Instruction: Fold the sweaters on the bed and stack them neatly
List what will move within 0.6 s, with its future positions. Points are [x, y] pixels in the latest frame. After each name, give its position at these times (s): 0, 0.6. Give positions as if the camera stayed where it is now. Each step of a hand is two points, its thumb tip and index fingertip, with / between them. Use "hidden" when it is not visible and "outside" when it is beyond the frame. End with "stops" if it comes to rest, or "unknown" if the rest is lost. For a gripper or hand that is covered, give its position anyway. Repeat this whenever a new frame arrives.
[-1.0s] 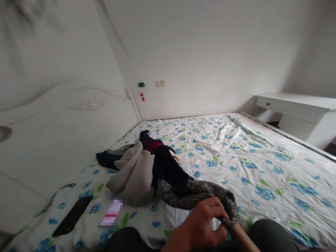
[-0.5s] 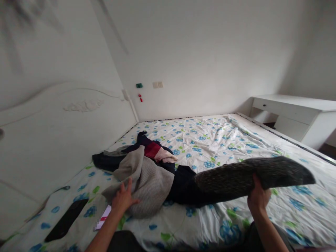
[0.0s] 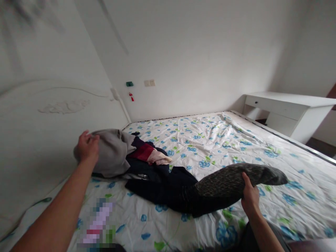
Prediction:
navy sweater with speckled grey yoke: [210, 190] [176, 194]
light grey sweater: [125, 177] [118, 159]
right hand: [242, 173]/[241, 174] [186, 228]/[179, 217]

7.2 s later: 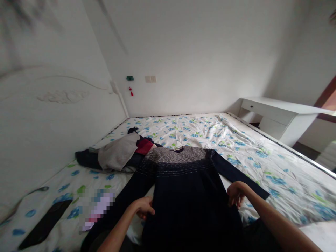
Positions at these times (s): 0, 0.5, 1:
right hand: [230, 208]/[232, 206] [240, 176]/[243, 181] [247, 179]/[249, 179]

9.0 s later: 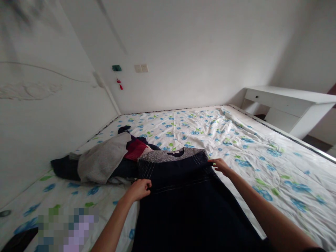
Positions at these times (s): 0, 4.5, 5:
navy sweater with speckled grey yoke: [184, 196] [180, 188] [180, 186]
left hand: [146, 192]/[150, 190] [149, 169]/[143, 170] [149, 155]/[148, 154]
right hand: [209, 161]/[208, 163] [208, 158]/[210, 158] [198, 150]/[203, 149]

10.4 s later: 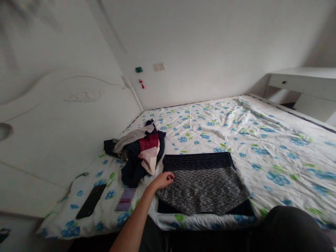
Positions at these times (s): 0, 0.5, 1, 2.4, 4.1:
left hand: [171, 182]/[174, 180] [171, 171]/[173, 164] [176, 163]/[177, 156] [167, 174]/[166, 168] unknown

